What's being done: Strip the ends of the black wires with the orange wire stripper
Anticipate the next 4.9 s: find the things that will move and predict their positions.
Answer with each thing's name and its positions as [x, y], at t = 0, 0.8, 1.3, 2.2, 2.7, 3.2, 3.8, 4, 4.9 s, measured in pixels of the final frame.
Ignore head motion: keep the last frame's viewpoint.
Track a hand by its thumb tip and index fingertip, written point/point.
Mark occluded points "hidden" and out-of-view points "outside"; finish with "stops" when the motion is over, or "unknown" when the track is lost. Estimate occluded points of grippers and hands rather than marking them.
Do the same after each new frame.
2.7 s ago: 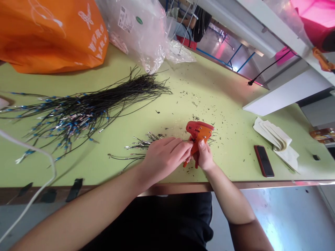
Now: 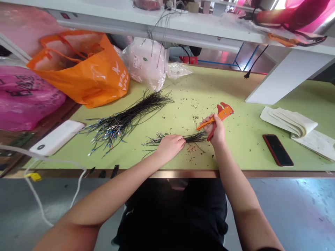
orange wire stripper: [218, 117] [215, 118] [207, 121] [195, 127] [194, 129] [194, 128] [194, 128] [193, 128] [208, 120]
single black wire: hidden [150, 121] [171, 127] [145, 132] [146, 132] [147, 132] [146, 133] [146, 133] [133, 122]
left hand: [182, 142]/[183, 145] [134, 96]/[134, 100] [167, 129]/[168, 131] [174, 125]/[178, 125] [170, 125]/[177, 125] [172, 125]/[178, 126] [172, 125]/[178, 126] [171, 125]/[177, 126] [157, 112]/[161, 113]
right hand: [215, 112]/[211, 118] [211, 114]/[208, 119] [199, 123]/[197, 122] [194, 130]/[189, 138] [193, 132]/[190, 140] [191, 132]/[190, 140] [191, 131]/[191, 140] [190, 131]/[191, 140] [213, 119]/[202, 128]

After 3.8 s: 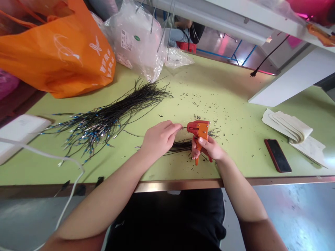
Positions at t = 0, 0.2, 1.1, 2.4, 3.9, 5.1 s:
orange wire stripper: [200, 135] [200, 135] [220, 128] [198, 131] [201, 132] [203, 133]
single black wire: [141, 137] [141, 138] [124, 124] [144, 141] [147, 142] [148, 142]
left hand: [174, 128]/[180, 129] [172, 128]/[179, 130] [157, 112]/[161, 114] [181, 132]/[183, 135] [185, 139]/[189, 141] [190, 143]/[191, 144]
right hand: [199, 139]/[196, 148] [197, 138]/[196, 148] [227, 128]/[211, 136] [203, 132]/[189, 133] [205, 134]/[191, 133] [206, 136]/[191, 138]

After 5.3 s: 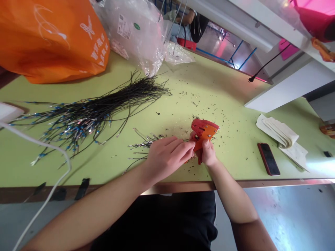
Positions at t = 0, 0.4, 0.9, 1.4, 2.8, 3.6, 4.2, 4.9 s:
orange wire stripper: [203, 135] [203, 135] [202, 136] [212, 131] [224, 126] [226, 127] [228, 127] [223, 128]
single black wire: [147, 142] [146, 142] [147, 142] [147, 142] [131, 102] hidden hidden hidden
left hand: [191, 144]/[193, 147] [191, 145]/[193, 147] [191, 145]/[192, 148] [190, 144]/[192, 146] [133, 103]/[131, 103] [177, 145]/[178, 144] [177, 143]/[179, 144] [165, 138]/[161, 136]
right hand: [206, 140]/[191, 142] [205, 140]/[191, 142] [205, 140]/[191, 143] [207, 136]/[198, 139] [219, 122]/[215, 126] [222, 123]/[216, 127] [224, 122]/[217, 126] [216, 129]/[210, 124]

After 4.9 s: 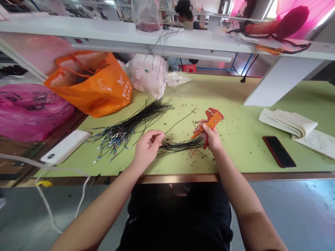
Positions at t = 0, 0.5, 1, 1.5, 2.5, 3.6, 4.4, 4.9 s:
orange wire stripper: [210, 123] [206, 125] [208, 124] [201, 127] [194, 133] [193, 134] [193, 132] [193, 131]
single black wire: [165, 134] [164, 129] [165, 138] [156, 142] [149, 137] [150, 138] [147, 139] [151, 139]
left hand: [165, 136]/[162, 136] [164, 128]/[159, 129] [162, 140]/[163, 141] [187, 132]/[188, 134] [176, 129]/[178, 131] [176, 129]/[178, 131] [171, 126]/[174, 129] [180, 132]/[181, 134]
right hand: [203, 124]/[201, 123] [199, 127]/[196, 125] [198, 129]/[198, 128] [191, 132]/[191, 134] [193, 135]/[188, 144] [190, 136]/[189, 145] [193, 132]/[190, 142] [195, 131]/[188, 139]

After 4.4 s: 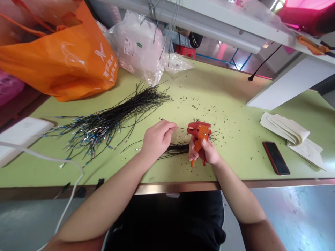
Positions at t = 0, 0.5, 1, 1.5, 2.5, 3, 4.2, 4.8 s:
single black wire: [141, 141] [147, 143] [148, 146] [147, 147] [149, 147] stops
left hand: [173, 126]/[176, 129] [184, 135]/[185, 137] [186, 138]/[184, 142] [183, 137]/[182, 144] [187, 142]/[185, 147] [189, 142]/[187, 147] [187, 142]/[186, 147] [186, 141]/[187, 144]
right hand: [202, 138]/[195, 147] [203, 136]/[191, 142] [199, 136]/[187, 137] [198, 137]/[186, 137] [201, 137]/[189, 139] [199, 137]/[190, 141] [206, 135]/[193, 142] [204, 138]/[186, 143]

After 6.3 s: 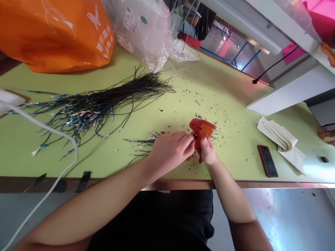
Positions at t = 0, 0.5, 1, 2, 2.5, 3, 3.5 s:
orange wire stripper: [202, 133] [201, 134] [210, 134] [212, 139] [221, 135] [226, 129] [228, 128]
single black wire: [149, 142] [149, 141] [150, 141] [157, 134] [154, 136] [134, 96] hidden
left hand: [190, 139]/[189, 145] [190, 139]/[189, 144] [191, 139]/[192, 142] [192, 139]/[194, 141] [192, 137]/[192, 136] [136, 92]/[135, 92] [180, 144]/[182, 140]
right hand: [203, 138]/[190, 140] [203, 138]/[191, 143] [200, 140]/[195, 142] [198, 141]/[197, 143] [204, 135]/[204, 136] [216, 127]/[215, 128] [223, 124]/[219, 126]

